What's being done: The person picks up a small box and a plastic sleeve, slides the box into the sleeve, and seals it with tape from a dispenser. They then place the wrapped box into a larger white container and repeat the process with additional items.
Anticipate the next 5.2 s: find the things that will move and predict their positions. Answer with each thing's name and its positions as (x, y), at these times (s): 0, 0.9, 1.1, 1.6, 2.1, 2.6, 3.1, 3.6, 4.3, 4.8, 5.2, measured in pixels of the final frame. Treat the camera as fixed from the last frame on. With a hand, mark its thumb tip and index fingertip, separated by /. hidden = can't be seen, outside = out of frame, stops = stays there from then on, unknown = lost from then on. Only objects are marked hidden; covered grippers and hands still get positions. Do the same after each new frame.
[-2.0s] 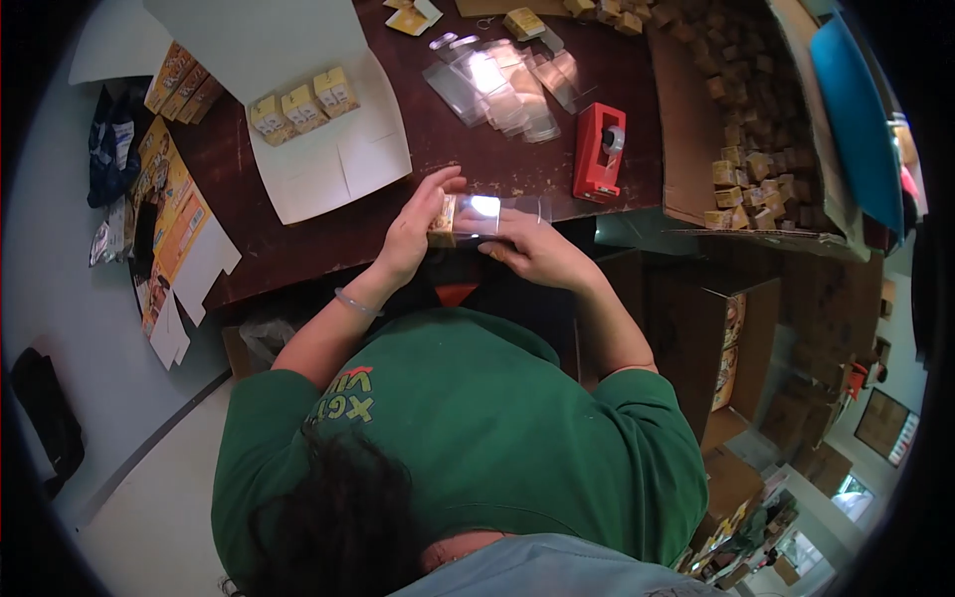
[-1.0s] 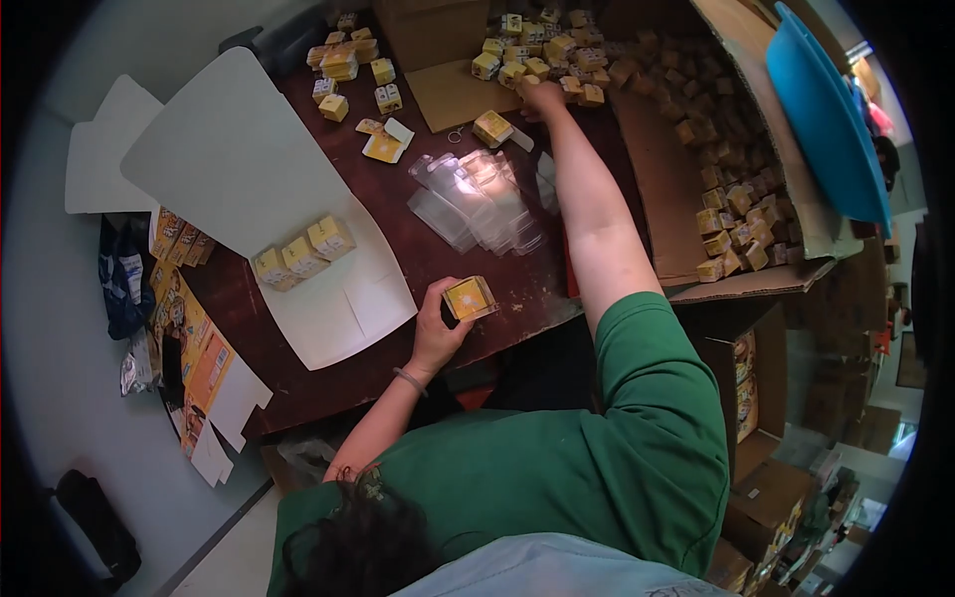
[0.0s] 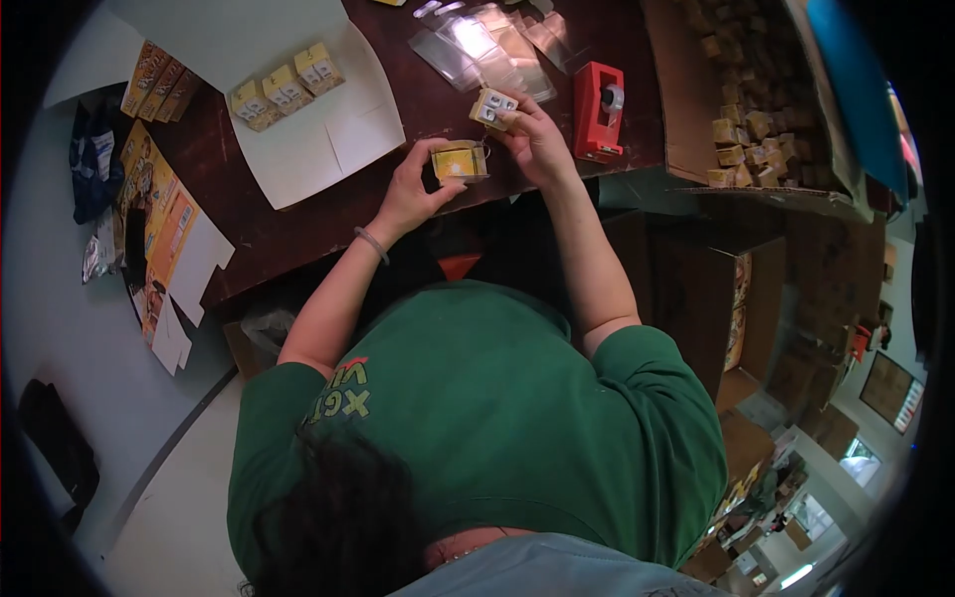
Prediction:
clear plastic sleeve: (460, 161) (438, 184) (434, 206) (451, 198) (451, 184) (445, 179) (448, 176) (503, 144) (582, 139) (582, 141) (572, 140)
small yellow printed box: (455, 163) (435, 186) (432, 205) hidden hidden hidden hidden hidden hidden hidden hidden
small yellow and white box: (494, 109) (455, 137) (448, 155) (447, 174) (446, 175) (443, 177) (448, 175) (504, 143) (581, 139) (580, 139) (571, 139)
left hand: (461, 186)/(447, 146) (444, 208)/(430, 165) (435, 224)/(425, 184) (447, 205)/(434, 163) (444, 179)/(452, 149) (442, 174)/(449, 151) (464, 192)/(444, 153) (506, 153)/(507, 102) (589, 154)/(600, 133) (588, 152)/(602, 131) (578, 147)/(589, 128)
right hand: (502, 111)/(496, 88) (449, 136)/(463, 120) (446, 172)/(454, 142) (448, 197)/(434, 151) (455, 164)/(453, 152) (450, 171)/(448, 157) (454, 155)/(476, 133) (521, 167)/(528, 119) (626, 147)/(624, 145) (608, 158)/(600, 157) (590, 165)/(587, 159)

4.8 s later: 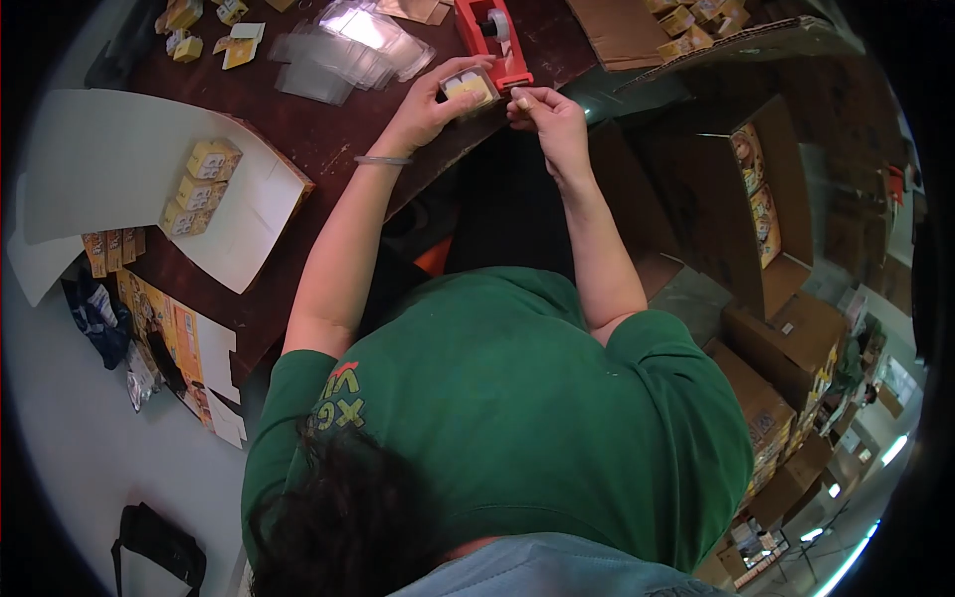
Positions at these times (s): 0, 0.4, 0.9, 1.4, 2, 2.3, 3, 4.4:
clear plastic sleeve: (470, 90) (457, 95) (443, 104) (431, 112) (471, 93) (472, 90) (476, 88) (228, 146)
small yellow printed box: hidden hidden hidden (427, 109) (471, 93) (472, 90) (476, 86) (238, 152)
small yellow and white box: (467, 88) (455, 94) (440, 102) hidden hidden hidden hidden (218, 137)
left hand: (481, 98)/(490, 66) (464, 100)/(472, 72) (445, 100)/(452, 78) (436, 111)/(436, 78) (480, 94)/(482, 75) (481, 91)/(480, 76) (486, 89)/(484, 74) (296, 233)/(293, 230)
right hand: (515, 91)/(509, 93) (483, 115)/(478, 108) (456, 127)/(481, 103) (431, 143)/(433, 89) (524, 102)/(517, 102) (522, 120)/(516, 115) (519, 126)/(516, 127) (224, 149)/(196, 131)

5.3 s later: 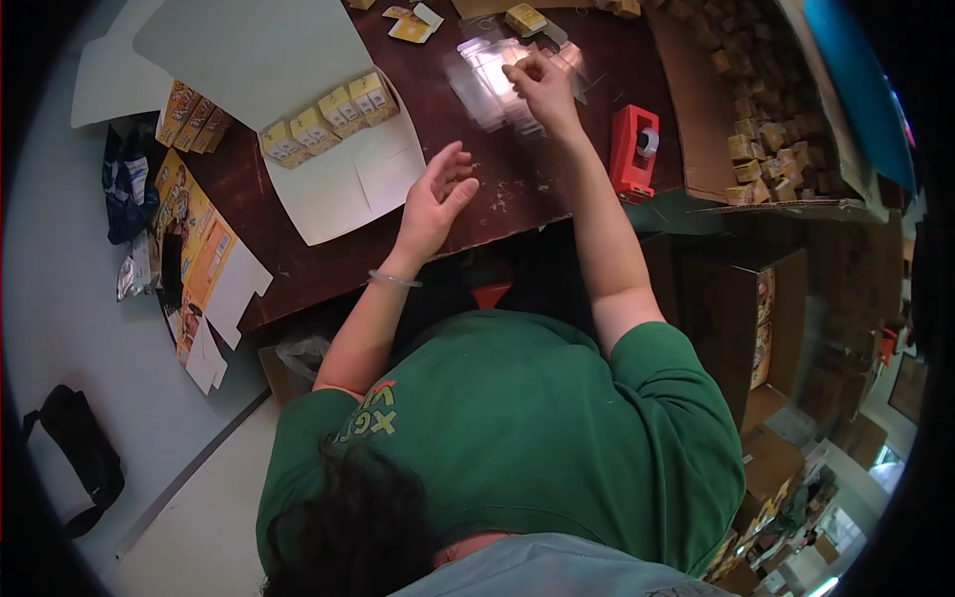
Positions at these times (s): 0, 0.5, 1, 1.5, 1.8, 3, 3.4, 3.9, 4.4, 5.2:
clear plastic sleeve: (500, 72) (466, 224) (474, 224) (473, 281) (457, 297) (499, 173) (516, 173) (514, 168) (504, 150) (472, 189)
small yellow printed box: hidden hidden hidden hidden hidden hidden hidden (677, 7) (632, 81) (536, 179)
left hand: (472, 180)/(460, 147) (468, 249)/(495, 199) (479, 235)/(498, 201) (470, 268)/(486, 247) (459, 267)/(473, 259) (487, 140)/(500, 139) (498, 161)/(498, 148) (505, 166)/(497, 149) (460, 132)/(483, 127) (435, 180)/(450, 160)
right hand: (503, 69)/(509, 74) (490, 217)/(489, 181) (501, 193)/(495, 172) (489, 255)/(488, 246) (463, 278)/(454, 265) (498, 189)/(492, 138) (657, 29)/(671, 23) (664, 0)/(679, 3) (654, 98)/(627, 51) (535, 210)/(557, 155)

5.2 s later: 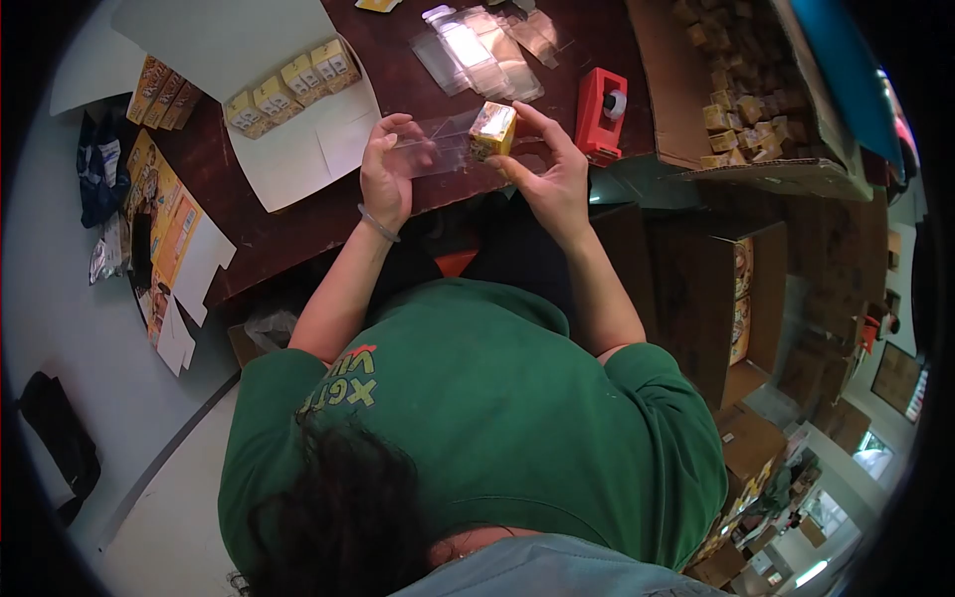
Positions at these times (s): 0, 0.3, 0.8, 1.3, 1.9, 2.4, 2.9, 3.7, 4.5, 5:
clear plastic sleeve: (430, 146) (411, 130) (437, 149) (463, 163) (451, 129) (456, 132) (455, 129) (432, 181) (451, 173) (463, 165)
small yellow printed box: (492, 131) (450, 167) (456, 148) (423, 166) (448, 130) (453, 134) (451, 131) (431, 181) hidden hidden
small yellow and white box: hidden hidden hidden hidden hidden outside (461, 48) (489, 139) (453, 160) (461, 160)
left hand: (391, 137)/(408, 118) (374, 131)/(384, 109) (388, 145)/(401, 118) (402, 150)/(426, 122) (452, 151)/(433, 115) (451, 154)/(435, 114) (453, 152)/(434, 116) (434, 204)/(419, 165) (451, 188)/(436, 147) (460, 188)/(447, 147)
right hand: (492, 162)/(515, 106) (453, 202)/(469, 140) (464, 178)/(478, 120) (457, 199)/(448, 164) outside outside (460, 51)/(462, 27) (486, 156)/(503, 126) (446, 180)/(441, 134) (472, 146)/(464, 119)

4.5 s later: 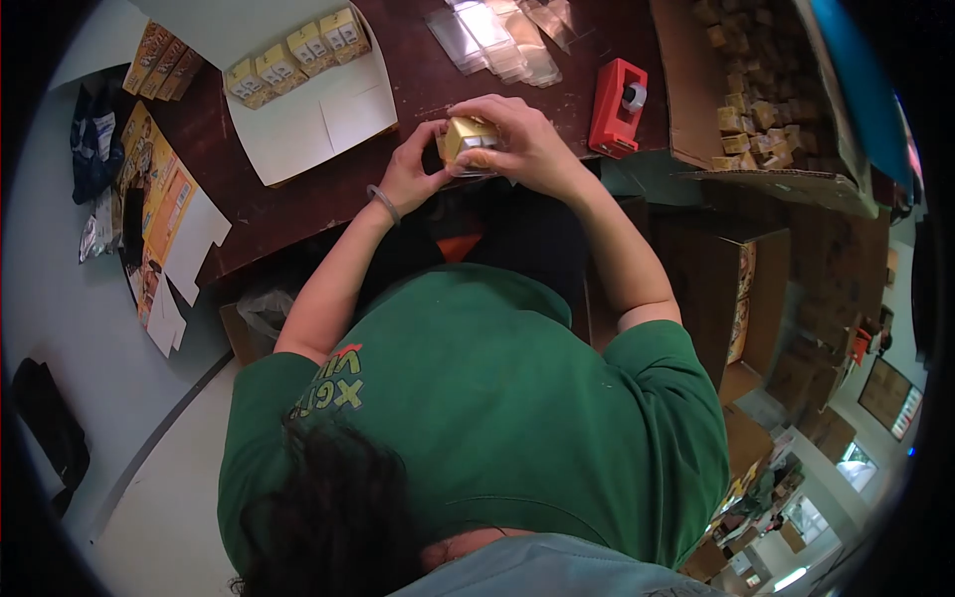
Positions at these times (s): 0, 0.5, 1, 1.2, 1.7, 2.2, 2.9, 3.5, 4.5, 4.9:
clear plastic sleeve: (463, 154) (476, 147) (475, 134) (470, 133) (479, 142) (498, 124) (598, 131) (571, 124) (565, 112) (601, 127)
small yellow printed box: hidden hidden hidden hidden hidden hidden hidden hidden (557, 109) (595, 126)
small yellow and white box: (470, 140) (475, 141) (476, 131) (471, 129) (478, 139) (499, 120) (601, 129) (574, 120) hidden hidden
left hand: (462, 169)/(449, 126) (472, 170)/(461, 127) (469, 137)/(477, 110) (464, 135)/(473, 115) (481, 166)/(477, 119) (498, 111)/(493, 76) (610, 139)/(620, 121) (582, 119)/(591, 106) (574, 117)/(579, 89) (610, 139)/(622, 122)
right hand: (462, 160)/(459, 112) (491, 127)/(482, 99) (502, 161)/(501, 139) (480, 131)/(477, 106) (475, 127)/(481, 123) (500, 144)/(498, 101) (637, 138)/(640, 139) (595, 155)/(589, 151) (553, 135)/(587, 94) (637, 134)/(637, 136)

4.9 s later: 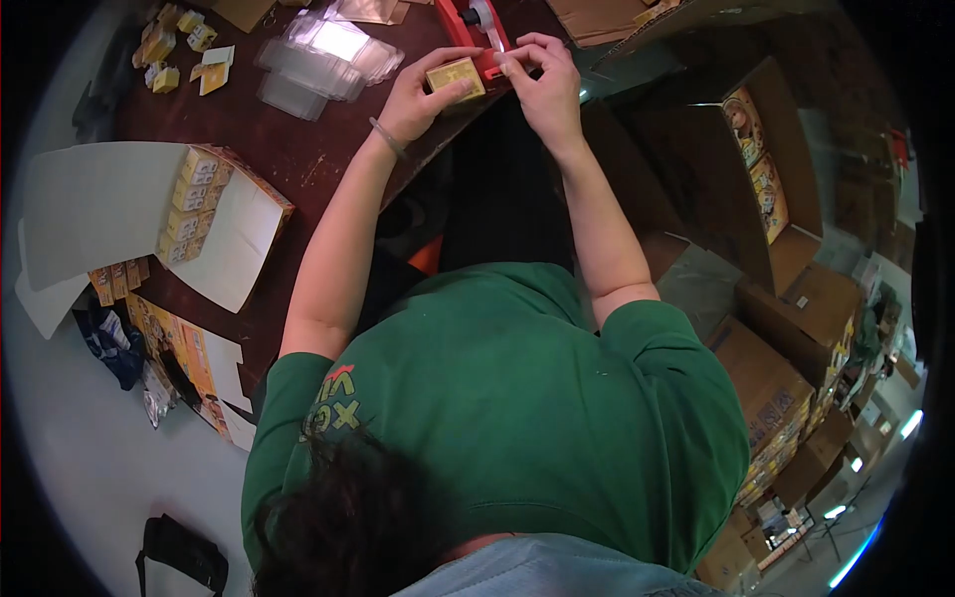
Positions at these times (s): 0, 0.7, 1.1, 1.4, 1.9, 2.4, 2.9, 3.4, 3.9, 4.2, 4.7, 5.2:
clear plastic sleeve: (455, 81) (419, 96) (407, 107) (300, 154) (193, 274) stops
small yellow printed box: (455, 81) (420, 94) (402, 97) (286, 160) (234, 228) (207, 271) stops
small yellow and white box: hidden hidden (415, 120) (309, 151) (187, 276) stops
clear plastic sleeve: (372, 2) (372, 2) (372, 2) (372, 2) (372, 2) (372, 2) outside (331, 23) (343, 243) (335, 242) (380, 290) (364, 284)
left hand: (470, 88)/(477, 58) (414, 83)/(430, 66) (383, 81)/(399, 67) (291, 213)/(300, 192) (277, 279)/(265, 274) (263, 259)/(255, 253) (329, 217)/(317, 203) (326, 208)/(312, 168) (320, 266)/(343, 203) (326, 260)/(345, 219) (369, 276)/(380, 250) (380, 299)/(360, 256)
right hand: (499, 59)/(506, 59) (434, 112)/(435, 96) (430, 141)/(426, 103) (316, 181)/(305, 117) (206, 273)/(180, 273) (198, 231)/(170, 223) (351, 18)/outside (320, 5)/(331, 8) (315, 209)/(316, 200) (328, 252)/(316, 240) (337, 242)/(334, 235) (344, 277)/(327, 264)

